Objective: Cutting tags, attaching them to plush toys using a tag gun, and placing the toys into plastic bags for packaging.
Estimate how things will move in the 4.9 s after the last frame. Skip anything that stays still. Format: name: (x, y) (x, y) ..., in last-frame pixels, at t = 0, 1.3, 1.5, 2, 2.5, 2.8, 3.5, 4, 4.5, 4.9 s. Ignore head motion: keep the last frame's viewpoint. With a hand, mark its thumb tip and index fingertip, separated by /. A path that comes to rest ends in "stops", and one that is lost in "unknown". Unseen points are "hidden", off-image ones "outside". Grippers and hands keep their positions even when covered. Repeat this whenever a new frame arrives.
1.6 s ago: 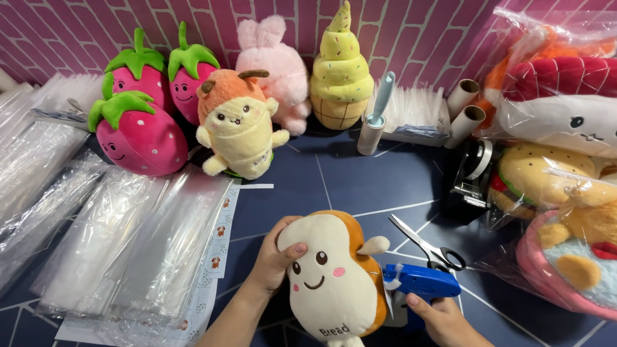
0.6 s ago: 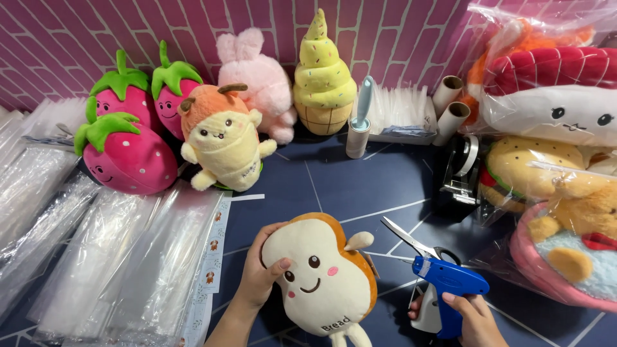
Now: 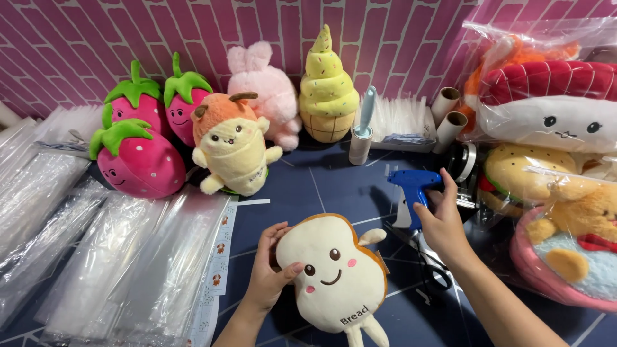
bread slice plush toy: (333, 273) (329, 233) (320, 197) (302, 147) stops
blue tag gun: (414, 188) (395, 180) stops
clear plastic bag: hidden hidden hidden hidden hidden hidden (167, 267) (160, 267) (142, 263) (135, 264)
left hand: (302, 265)/(286, 225) (311, 258)/(299, 239) (315, 239)/(300, 213) (292, 180)/(287, 159) (214, 256)/(203, 241) (196, 260)/(196, 251) (150, 273)/(141, 255) (122, 280)/(121, 275) (106, 280)/(105, 277) (105, 281)/(98, 283)
right hand: (417, 202)/(443, 170) (360, 259)/(365, 236) (349, 221)/(357, 203) (324, 170)/(340, 151) (373, 231)/(381, 203) (400, 260)/(401, 245) (390, 266)/(389, 265) (390, 266)/(388, 269) stops

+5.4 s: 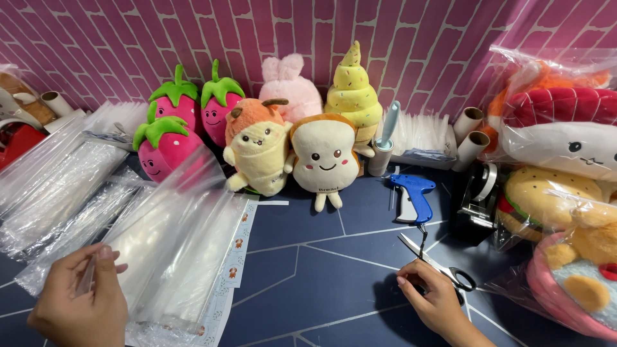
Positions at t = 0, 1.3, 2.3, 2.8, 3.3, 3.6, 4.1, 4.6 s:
bread slice plush toy: (325, 154) (325, 154) (325, 154) (323, 155) (323, 156) (325, 156) (327, 165) (341, 198)
clear plastic bag: (159, 231) (355, 301) (341, 293) (339, 291) (340, 291) (338, 291) (337, 292) (348, 299)
black-handled scissors: (438, 265) (438, 265) (458, 260) stops
left hand: (104, 243)/(100, 246) (317, 262)/(320, 250) (308, 242)/(314, 233) (311, 239)/(309, 235) (312, 239)/(309, 240) (309, 240)/(309, 243) (313, 248)/(311, 251) (329, 258)/(328, 257)
right hand: (400, 278)/(398, 281) (406, 262)/(404, 257) (432, 270)/(430, 267) (335, 177)/(370, 161) (346, 182)/(370, 161) (340, 181)/(359, 178) (335, 178)/(356, 171) (366, 221)/(375, 193)

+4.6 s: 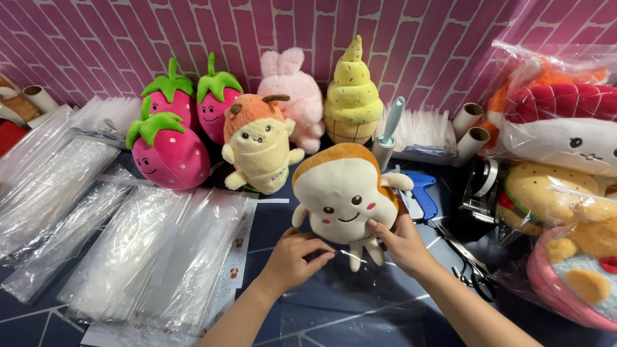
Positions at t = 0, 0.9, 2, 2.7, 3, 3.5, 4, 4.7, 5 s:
bread slice plush toy: (344, 196) (358, 223) (374, 274) (353, 233) (349, 226) (343, 233) (344, 241) (360, 256) (368, 264)
clear plastic bag: (352, 297) (350, 298) (352, 300) (350, 288) (351, 288) (352, 289) (352, 289) (362, 295) (374, 297)
left hand: (332, 256)/(331, 255) (321, 252)/(319, 257) (324, 248)/(323, 251) (295, 220)/(323, 202) (293, 221)/(307, 203) (294, 230)/(320, 215) (304, 247)/(315, 222) (310, 234)/(320, 215) (317, 240)/(330, 237)
right hand: (369, 218)/(376, 190) (389, 222)/(383, 214) (407, 270)/(396, 266) (404, 244)/(398, 233) (399, 259)/(393, 246) (400, 247)/(391, 240) (384, 253)/(381, 233) (409, 263)/(399, 247) (417, 257)/(411, 240)

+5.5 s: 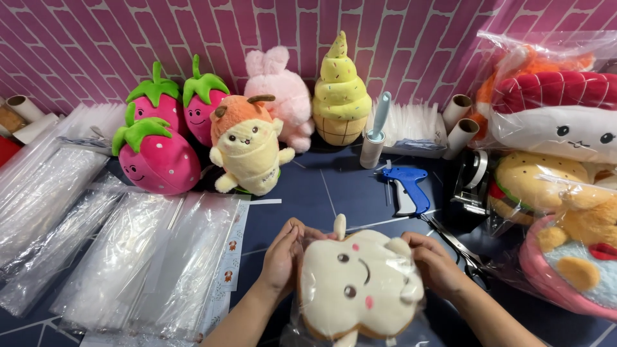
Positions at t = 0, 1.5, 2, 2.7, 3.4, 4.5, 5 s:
bread slice plush toy: (357, 285) (348, 294) (339, 278) (364, 269) (340, 291) (339, 272) (334, 269)
clear plastic bag: (357, 297) (350, 286) (346, 273) (372, 240) (361, 262) (364, 277) (360, 274)
left hand: (299, 228)/(302, 240) (323, 294)/(304, 240) (306, 272)/(302, 236) (327, 256)/(286, 199) (326, 236)/(330, 226) (318, 324)/(286, 254) (330, 323)/(283, 254)
right hand: (408, 258)/(406, 259) (395, 257)/(408, 274) (415, 247)/(409, 215) (421, 211)/(421, 198) (424, 244)/(421, 207) (380, 305)/(380, 274) (363, 315)/(374, 282)

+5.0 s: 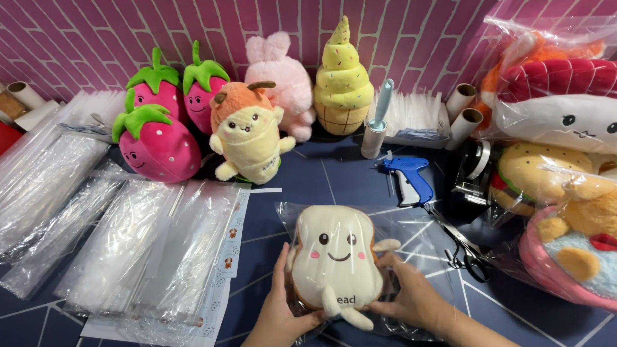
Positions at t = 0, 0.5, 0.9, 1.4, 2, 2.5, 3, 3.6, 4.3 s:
bread slice plush toy: (335, 260) (331, 259) (330, 259) (333, 255) (333, 255) (328, 259) (335, 283) (353, 271) (357, 265)
clear plastic bag: (362, 265) (355, 263) (355, 264) (356, 259) (355, 257) (355, 261) (361, 260) (369, 232) (363, 240)
left hand: (330, 313)/(284, 244) (339, 323)/(318, 282) (330, 316)/(314, 289) (324, 318)/(321, 279) (347, 336)/(327, 339) (299, 283)/(275, 238) (277, 240)/(272, 233) (297, 238)/(303, 213) (275, 217)/(280, 213)
right hand: (363, 306)/(375, 274) (394, 287)/(380, 282) (382, 284)/(370, 280) (378, 276)/(367, 242) (376, 277)/(366, 245) (377, 286)/(366, 274) (484, 265)/(475, 268) (428, 236)/(428, 236) (449, 205)/(450, 191)

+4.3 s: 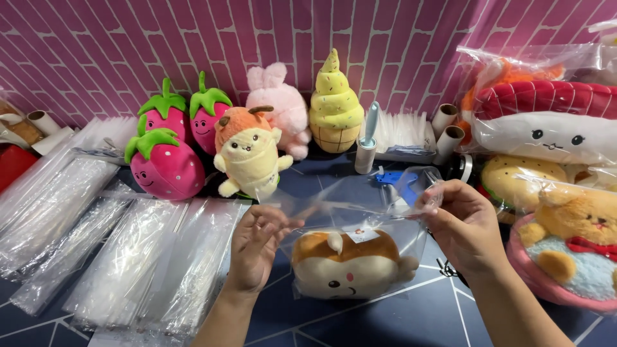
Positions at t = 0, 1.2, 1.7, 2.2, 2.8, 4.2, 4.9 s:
bread slice plush toy: (347, 264) (353, 238) (350, 239) (346, 215) (344, 215) (345, 235) (342, 237)
clear plastic bag: (352, 241) (363, 217) (359, 211) (358, 188) (352, 215) stops
left hand: (273, 224)/(278, 220) (269, 187)/(273, 190) (291, 221)/(302, 217) (278, 201)/(293, 202) (288, 222)/(295, 221) (258, 182)/(244, 178) (253, 189)/(262, 180)
right hand: (428, 209)/(428, 196) (492, 174)/(478, 170) (423, 213)/(413, 213) (429, 190)/(416, 195) (440, 206)/(428, 208) (466, 170)/(461, 164) (457, 182)/(448, 174)

